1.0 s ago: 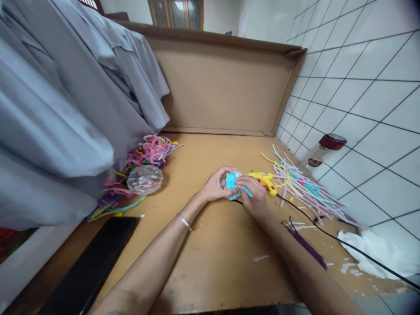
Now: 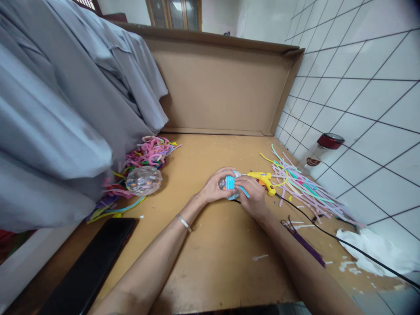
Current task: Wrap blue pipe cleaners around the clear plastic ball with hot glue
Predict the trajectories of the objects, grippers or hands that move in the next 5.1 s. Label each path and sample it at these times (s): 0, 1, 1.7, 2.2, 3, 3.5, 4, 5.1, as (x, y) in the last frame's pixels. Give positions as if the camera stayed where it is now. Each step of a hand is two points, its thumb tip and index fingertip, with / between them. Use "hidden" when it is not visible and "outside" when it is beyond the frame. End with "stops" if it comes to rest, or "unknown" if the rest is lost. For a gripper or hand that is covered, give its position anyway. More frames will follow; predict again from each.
blue pipe cleaner: (242, 190) (236, 192) stops
right hand: (238, 187)/(232, 186) (246, 183)/(236, 177) (247, 177)/(237, 174) (244, 177)/(236, 176) (244, 179)/(235, 177) (245, 178)/(236, 176) stops

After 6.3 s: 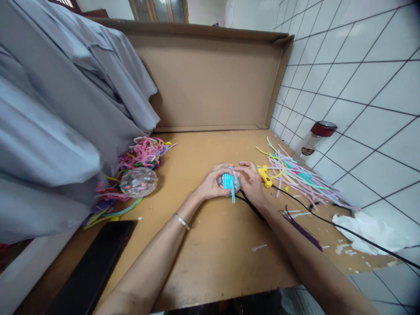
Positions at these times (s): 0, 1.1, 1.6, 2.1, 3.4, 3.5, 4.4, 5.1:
blue pipe cleaner: (233, 189) (233, 189) (233, 188) (232, 181) (234, 188) (230, 187) (234, 189) (231, 188)
left hand: (232, 192)/(233, 176) (232, 192)/(233, 176) (232, 191)/(232, 175) (234, 189)/(230, 169) (232, 191)/(228, 169) (231, 190)/(228, 170) (232, 193)/(232, 175) (231, 196)/(228, 175)
right hand: (237, 172)/(232, 171) (238, 171)/(230, 170) (238, 171)/(229, 171) (234, 180)/(229, 171) (228, 186)/(224, 185) (225, 190)/(224, 185) (236, 172)/(228, 169) (232, 177)/(225, 172)

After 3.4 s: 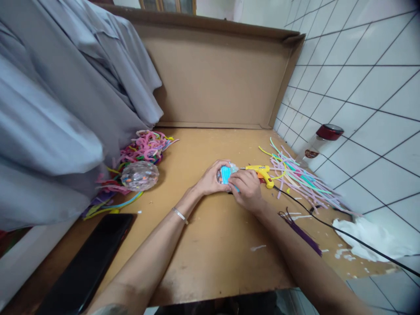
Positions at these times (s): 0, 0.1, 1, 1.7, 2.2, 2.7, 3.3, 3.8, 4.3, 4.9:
left hand: (233, 190)/(230, 168) (233, 189)/(230, 168) (234, 192)/(234, 174) (232, 195)/(231, 174) (234, 198)/(231, 173) (234, 197)/(232, 173) stops
right hand: (230, 184)/(226, 183) (227, 189)/(226, 183) (238, 171)/(230, 167) (234, 175)/(228, 170) (234, 174)/(234, 163) (235, 175)/(235, 163) (235, 181)/(231, 180) (233, 185)/(229, 182) (234, 185)/(230, 185) (233, 186)/(228, 186)

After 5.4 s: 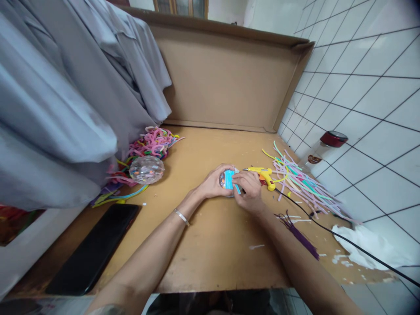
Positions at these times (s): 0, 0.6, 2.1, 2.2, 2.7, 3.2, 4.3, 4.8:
yellow hot glue gun: (264, 174) (264, 174) (256, 161) stops
blue pipe cleaner: (238, 188) (238, 184) (227, 186) stops
left hand: (232, 193)/(235, 170) (235, 198)/(236, 172) (230, 182)/(226, 164) stops
right hand: (235, 185)/(231, 185) (238, 184)/(232, 179) (255, 167)/(261, 169) stops

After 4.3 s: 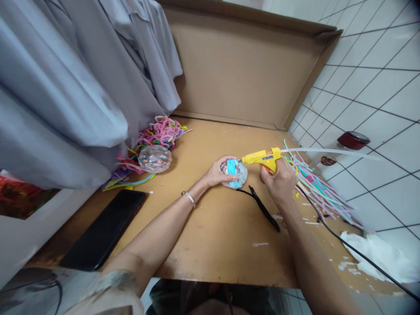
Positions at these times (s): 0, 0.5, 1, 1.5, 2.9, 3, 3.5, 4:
yellow hot glue gun: (264, 158) (263, 158) (262, 158) (264, 158) (278, 171) stops
blue pipe cleaner: (236, 184) (235, 184) (235, 184) (235, 184) (244, 176) (244, 176) stops
left hand: (239, 180)/(237, 160) (239, 180)/(237, 161) (238, 180)/(237, 161) (239, 180)/(237, 160) (243, 184)/(245, 165) (243, 184)/(244, 165) stops
right hand: (264, 166)/(268, 168) (264, 166)/(269, 168) (262, 166)/(267, 169) (262, 166)/(268, 170) (248, 173)/(243, 171) (250, 172)/(244, 170) (251, 173)/(243, 170) (248, 178)/(240, 175)

